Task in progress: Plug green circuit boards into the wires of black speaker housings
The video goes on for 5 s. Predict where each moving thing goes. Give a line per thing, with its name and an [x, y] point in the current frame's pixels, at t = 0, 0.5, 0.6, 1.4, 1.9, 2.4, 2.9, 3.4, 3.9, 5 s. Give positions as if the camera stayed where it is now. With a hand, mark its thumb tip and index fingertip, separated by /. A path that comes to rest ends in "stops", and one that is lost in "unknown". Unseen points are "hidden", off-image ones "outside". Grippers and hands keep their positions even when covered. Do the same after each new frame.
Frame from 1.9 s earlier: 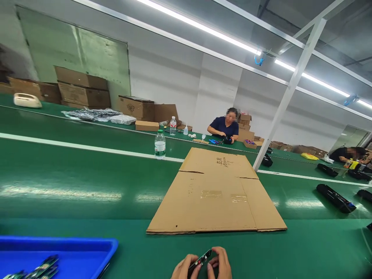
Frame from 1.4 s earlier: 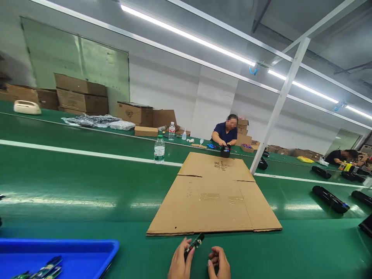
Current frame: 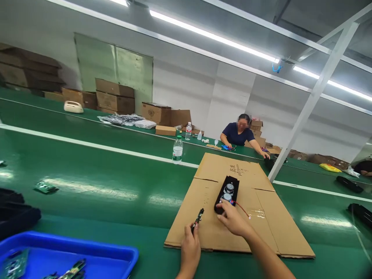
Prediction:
green circuit board: [198, 219] [196, 217] [195, 218] outside outside outside outside outside outside outside
black speaker housing: [227, 195] [227, 228] [236, 252] outside stops
left hand: [196, 226]/[196, 226] [196, 221]/[197, 219] [196, 221]/[196, 218] outside outside outside outside outside outside outside
right hand: [223, 213]/[221, 205] [232, 235]/[231, 239] [234, 262]/[234, 271] outside outside outside outside outside outside outside

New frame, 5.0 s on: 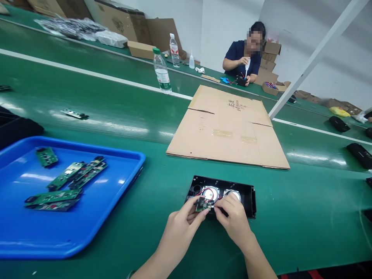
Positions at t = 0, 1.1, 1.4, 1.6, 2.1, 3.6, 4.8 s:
green circuit board: [204, 205] [204, 205] [207, 204] [208, 205] [200, 191] [207, 195] [208, 201]
left hand: [209, 209]/[208, 200] [207, 205]/[216, 199] [207, 205]/[218, 203] [207, 206]/[217, 207] [204, 192]/[208, 185] [211, 197]/[213, 190] [212, 201]/[217, 201]
right hand: [216, 206]/[213, 211] [217, 204]/[212, 208] [217, 204]/[213, 198] [217, 203]/[213, 203] [204, 215]/[203, 206] [233, 195]/[230, 198] [222, 200]/[219, 193]

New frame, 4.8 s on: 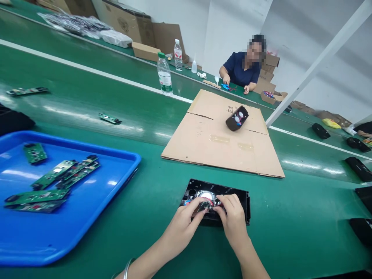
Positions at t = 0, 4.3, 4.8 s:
green circuit board: [110, 119] [145, 125] [159, 172]
left hand: [207, 207]/[212, 207] [153, 123]/[151, 119] [169, 169]/[175, 164]

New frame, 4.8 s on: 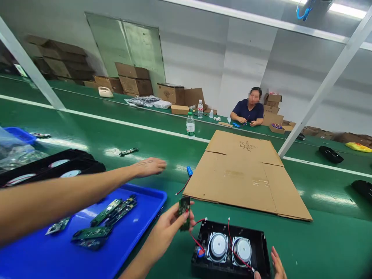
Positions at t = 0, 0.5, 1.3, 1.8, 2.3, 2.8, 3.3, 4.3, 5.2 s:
green circuit board: [184, 213] outside outside outside outside [209, 268] [213, 250] [217, 256] [214, 250]
left hand: [191, 209]/[195, 203] outside outside outside outside [217, 275]/[212, 259] [215, 254]/[217, 243] [216, 259]/[226, 258] [219, 255]/[221, 249]

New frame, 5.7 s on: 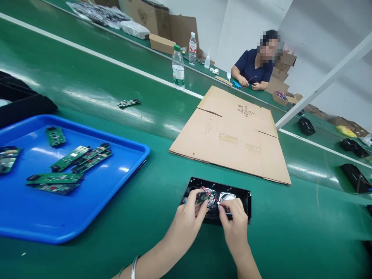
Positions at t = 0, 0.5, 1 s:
left hand: [208, 200]/[207, 195] [211, 205]/[210, 202] [207, 207]/[211, 207]

